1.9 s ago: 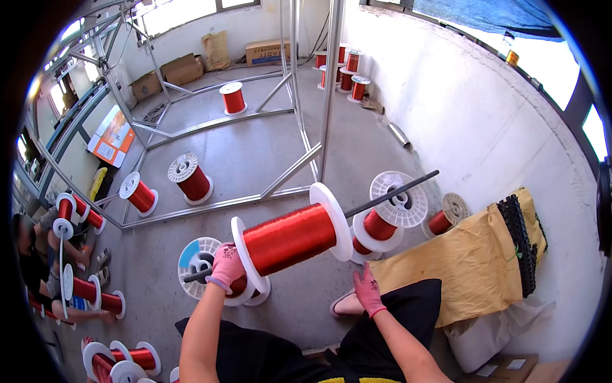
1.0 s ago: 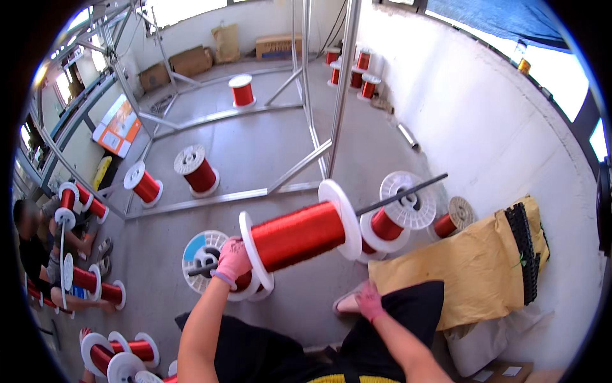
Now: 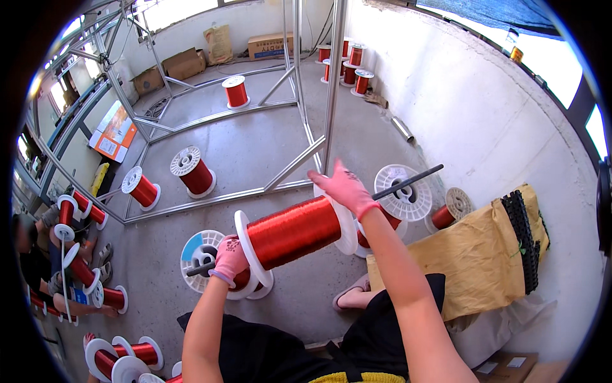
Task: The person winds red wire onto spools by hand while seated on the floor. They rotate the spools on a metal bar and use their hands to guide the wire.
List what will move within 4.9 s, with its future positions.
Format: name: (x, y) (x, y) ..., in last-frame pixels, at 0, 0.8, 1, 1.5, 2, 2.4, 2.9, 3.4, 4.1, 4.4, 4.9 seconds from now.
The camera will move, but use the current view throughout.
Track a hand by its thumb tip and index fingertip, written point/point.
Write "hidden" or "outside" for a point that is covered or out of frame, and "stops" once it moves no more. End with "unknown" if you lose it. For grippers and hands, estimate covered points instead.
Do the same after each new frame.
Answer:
large white spool of red wire: (295, 232) (296, 233) (297, 233) (294, 233) (298, 233) (297, 231) (300, 229) (294, 231) (294, 231) (297, 230) (311, 215)
right hand: (319, 174)/(337, 166) (361, 269)/(371, 256) (362, 265)/(369, 256) (313, 179)/(330, 170) (348, 252)/(354, 238) (355, 270)/(363, 259) (371, 238)/(369, 229) (339, 216)/(344, 203) (330, 173)/(340, 166) (345, 243)/(356, 228) (361, 266)/(364, 257)

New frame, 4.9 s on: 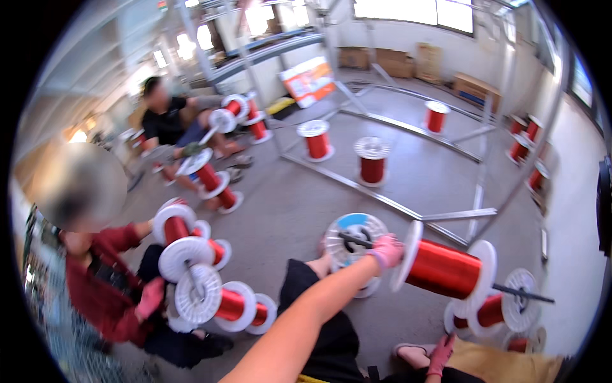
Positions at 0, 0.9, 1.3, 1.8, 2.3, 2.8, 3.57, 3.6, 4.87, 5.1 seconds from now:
large white spool of red wire: (445, 270) (449, 271) (449, 271) (449, 271) (449, 271) (447, 273) (435, 266) (438, 260) (439, 272) (430, 271)
left hand: (394, 257)/(393, 254) (400, 262)/(396, 256) (400, 262)/(397, 256) (401, 262)/(397, 256) (401, 262)/(398, 257) (397, 260)/(394, 258) (398, 251)/(398, 247) (401, 249)/(402, 245) (389, 258)/(386, 256) (389, 257)/(387, 255)
right hand: (444, 337)/(451, 333) (438, 333)/(443, 329) (437, 334)/(442, 329) (438, 335)/(442, 332) (438, 333)/(442, 329) (457, 326)/(460, 319) (450, 330)/(462, 324) (445, 339)/(457, 333) (486, 257)/(493, 250) (443, 325)/(455, 319)

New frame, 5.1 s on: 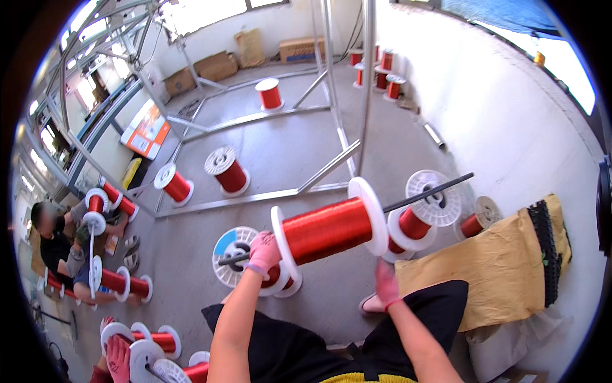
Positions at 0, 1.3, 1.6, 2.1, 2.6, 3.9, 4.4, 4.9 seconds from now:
left hand: (280, 246)/(278, 245) (288, 245)/(284, 244) (291, 244)/(286, 244) (292, 244)/(288, 241) (291, 244)/(286, 242) (281, 248)/(279, 250) stops
right hand: (376, 264)/(383, 251) (369, 188)/(376, 182) (372, 182)/(370, 182) (371, 182)/(373, 181) (373, 182)/(372, 182) (380, 208)/(385, 203) (386, 273)/(390, 266) (405, 240)/(404, 231)

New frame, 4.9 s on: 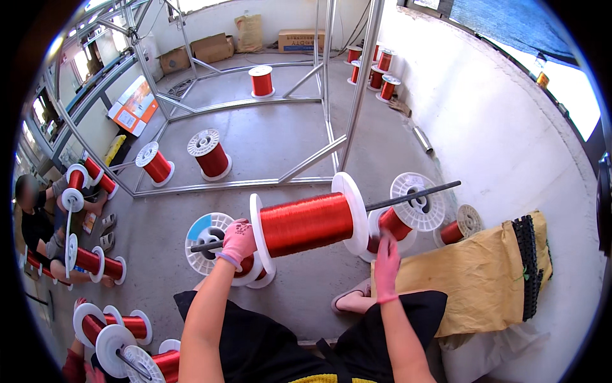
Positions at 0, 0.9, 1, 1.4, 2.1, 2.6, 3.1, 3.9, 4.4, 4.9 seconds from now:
large white spool of red wire: (307, 224) (320, 216) (322, 214) (317, 216) (312, 222) (316, 218) (315, 219) (315, 215) (318, 218) (307, 226)
left hand: (255, 236)/(252, 235) (270, 232)/(267, 230) (268, 229)/(266, 227) (269, 231)/(267, 231) (270, 233)/(266, 229) (269, 232)/(265, 231) (273, 232)/(268, 228) (264, 235)/(262, 233) (261, 235)/(258, 233) (255, 235)/(253, 236)
right hand: (385, 241)/(384, 232) (355, 175)/(359, 167) (357, 173)/(362, 165) (354, 188)/(365, 176) (352, 188)/(362, 180) (351, 179)/(364, 175) (351, 166)/(360, 168) (360, 258)/(371, 249) (388, 245)/(385, 239) (351, 171)/(351, 176)

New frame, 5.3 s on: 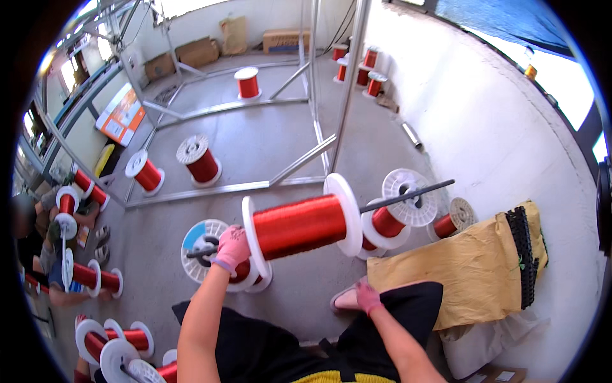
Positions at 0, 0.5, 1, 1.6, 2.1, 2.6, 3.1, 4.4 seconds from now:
right hand: (352, 287)/(357, 281) (357, 278)/(361, 273) (376, 195)/(373, 188) (352, 288)/(356, 279) (360, 272)/(362, 268) (367, 185)/(364, 182) (339, 177)/(343, 182) (325, 202)/(349, 177)

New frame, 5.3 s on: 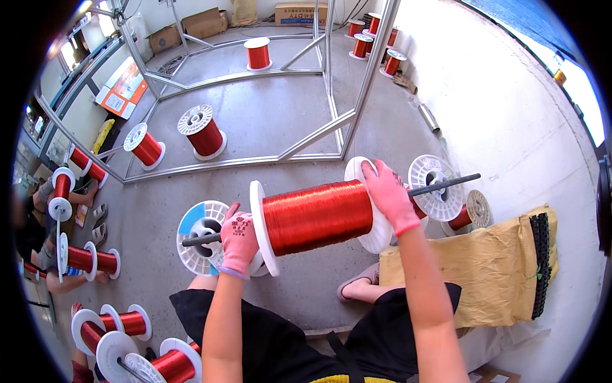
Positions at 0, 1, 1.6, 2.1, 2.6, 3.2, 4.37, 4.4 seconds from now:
large white spool of red wire: (318, 216) (313, 212) (318, 215) (317, 213) (314, 212) (317, 215) (321, 206) (323, 205)
right hand: (370, 171)/(373, 170) (390, 250)/(389, 246) (359, 154)/(363, 162) (366, 254)/(372, 242) (373, 260)/(375, 257) (364, 149)/(373, 150) (375, 253)/(380, 244) (375, 255)/(380, 246)

